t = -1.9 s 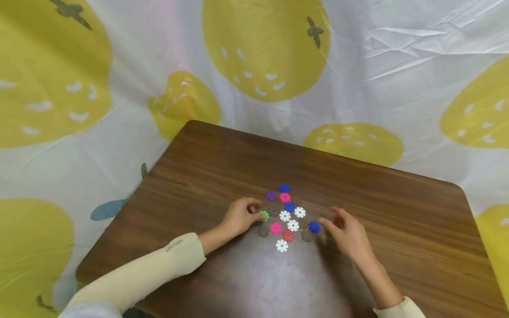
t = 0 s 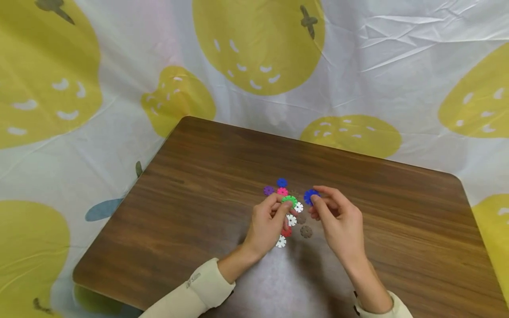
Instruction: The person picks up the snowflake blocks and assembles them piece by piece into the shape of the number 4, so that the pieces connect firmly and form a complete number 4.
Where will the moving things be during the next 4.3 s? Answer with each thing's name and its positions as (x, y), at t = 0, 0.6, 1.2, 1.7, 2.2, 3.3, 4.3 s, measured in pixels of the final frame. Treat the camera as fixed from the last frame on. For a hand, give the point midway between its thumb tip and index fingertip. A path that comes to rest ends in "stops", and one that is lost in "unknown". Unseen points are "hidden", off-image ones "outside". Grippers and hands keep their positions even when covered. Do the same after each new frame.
green snowflake block: (289, 201) (293, 204) (293, 203) (293, 204) (277, 197) (279, 202) (287, 206)
blue snowflake block: (311, 197) (306, 197) (304, 199) (303, 200) (287, 193) (290, 198) (298, 202)
brown snowflake block: (306, 231) (306, 231) (306, 231) (306, 231) (306, 231) (306, 232) (322, 200)
left hand: (293, 202) (297, 205) (296, 204) (297, 205) (283, 198) (285, 203) (291, 207)
right hand: (313, 191) (307, 191) (305, 193) (303, 196) (315, 198) (309, 227) (324, 200)

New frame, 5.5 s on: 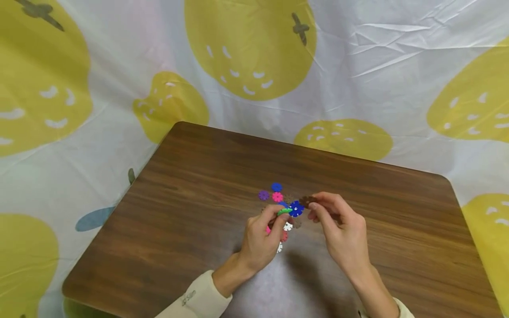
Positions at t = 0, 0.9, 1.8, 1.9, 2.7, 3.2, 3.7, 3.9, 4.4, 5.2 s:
green snowflake block: (285, 211) (283, 210) (273, 207) (273, 208) (271, 208) (268, 206) (270, 208) (272, 209) (276, 211) (281, 212)
blue snowflake block: (296, 208) (294, 209) (285, 205) (285, 206) (283, 205) (279, 205) (282, 205) (283, 206) (288, 208) (292, 209)
brown snowflake block: (306, 201) (303, 203) (295, 200) (295, 200) (293, 199) (289, 198) (292, 199) (294, 200) (300, 204) (304, 205)
brown snowflake block: (297, 223) (297, 223) (297, 223) (297, 223) (297, 224) (303, 220) (315, 200) (317, 195) (321, 197) (313, 199)
left hand: (290, 213) (289, 212) (279, 209) (280, 209) (277, 209) (275, 208) (276, 209) (278, 210) (282, 212) (286, 213)
right hand: (312, 200) (308, 203) (312, 209) (311, 211) (296, 219) (304, 217) (314, 193) (318, 192) (322, 191) (315, 195)

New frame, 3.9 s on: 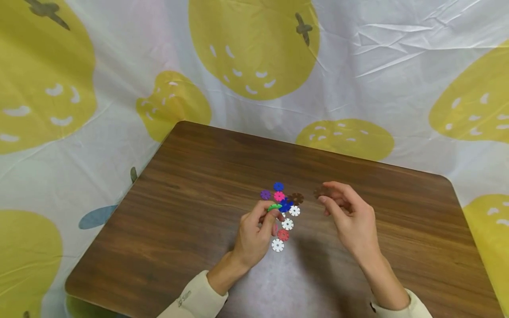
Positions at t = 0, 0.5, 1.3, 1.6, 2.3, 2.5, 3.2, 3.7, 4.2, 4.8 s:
green snowflake block: (274, 208) (279, 209) (283, 211) (284, 210) (284, 209) (277, 215) (263, 215) (264, 216) stops
blue snowflake block: (285, 205) (290, 207) (294, 208) (294, 208) (294, 206) (286, 209) (271, 206) (273, 207) stops
brown snowflake block: (297, 199) (302, 202) (306, 204) (305, 203) (305, 201) (297, 204) (281, 201) (283, 202) stops
brown snowflake block: (321, 193) (325, 194) (317, 196) (314, 196) (312, 195) (303, 198) (293, 198) (295, 199) stops
left hand: (280, 208) (285, 210) (288, 211) (288, 210) (293, 208) (295, 205) (286, 200) (287, 202) (289, 203) (289, 205)
right hand: (321, 191) (325, 190) (318, 193) (317, 193) (315, 191) (308, 193) (323, 190) (317, 200) (302, 205) (296, 209)

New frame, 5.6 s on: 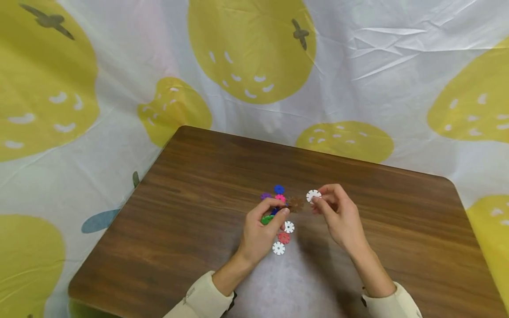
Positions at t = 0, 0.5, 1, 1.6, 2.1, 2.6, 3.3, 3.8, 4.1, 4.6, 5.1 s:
brown snowflake block: (295, 204) (297, 205) (299, 205) (298, 205) (298, 204) (295, 202) (290, 200) (291, 201) (289, 199) (286, 198) (283, 198)
white snowflake block: (313, 196) (319, 191) (314, 193) (307, 196) (305, 195) (304, 192) (301, 190) (302, 191) (299, 189) (294, 188) (289, 185)
left hand: (289, 206) (291, 207) (291, 207) (291, 206) (291, 204) (290, 203) (286, 200) (285, 200) (284, 199) (280, 198) (279, 199)
right hand: (315, 195) (320, 191) (318, 192) (313, 196) (312, 197) (310, 190) (315, 188) (302, 194) (295, 199) (295, 202) (303, 203)

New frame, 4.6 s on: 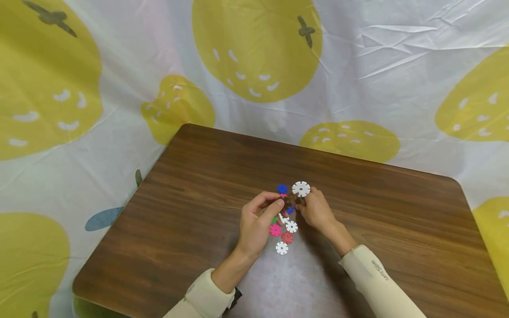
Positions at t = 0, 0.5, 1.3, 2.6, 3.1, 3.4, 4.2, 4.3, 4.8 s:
white snowflake block: (301, 189) (296, 186) (293, 190) (304, 202) (303, 202) (303, 201) (300, 200) (298, 199) (293, 197)
brown snowflake block: (297, 202) (306, 201) (326, 195) (319, 194) (313, 196) (312, 196) (309, 193) (309, 192) (305, 190)
left hand: (285, 198) (284, 200) (286, 198) (297, 205) (297, 204) (297, 203) (297, 203) (295, 202) (290, 200)
right hand: (299, 202) (307, 203) (324, 193) (320, 191) (316, 194) (314, 193) (312, 188) (315, 186) (324, 185)

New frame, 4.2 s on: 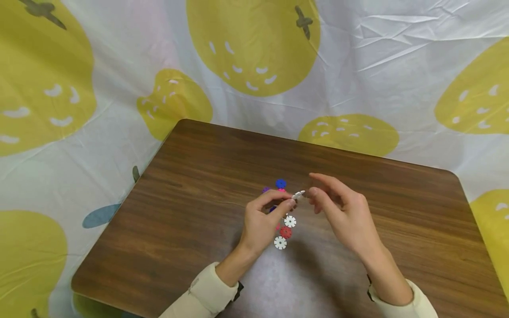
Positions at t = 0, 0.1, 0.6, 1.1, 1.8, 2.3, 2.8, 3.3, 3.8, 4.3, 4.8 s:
white snowflake block: (298, 195) (296, 194) (291, 193) (288, 190) (287, 190) (287, 188) (287, 189) (287, 191) (289, 192) stops
brown snowflake block: (308, 188) (307, 187) (303, 186) (298, 184) (297, 184) (296, 181) (296, 183) (297, 185) (300, 187) (302, 189) (304, 189)
pink snowflake block: (282, 191) (282, 191) (282, 191) hidden hidden hidden (304, 185) (315, 177) (317, 178) (309, 182) (311, 183)
left hand: (295, 199) (293, 198) (288, 195) (284, 194) (283, 193) (282, 191) (281, 192) (282, 193) (284, 194) (286, 195) (288, 194)
right hand: (310, 183) (314, 181) (323, 180) (304, 188) (286, 193) (288, 191) (301, 185) (314, 176) (318, 175) (313, 180) (313, 181)

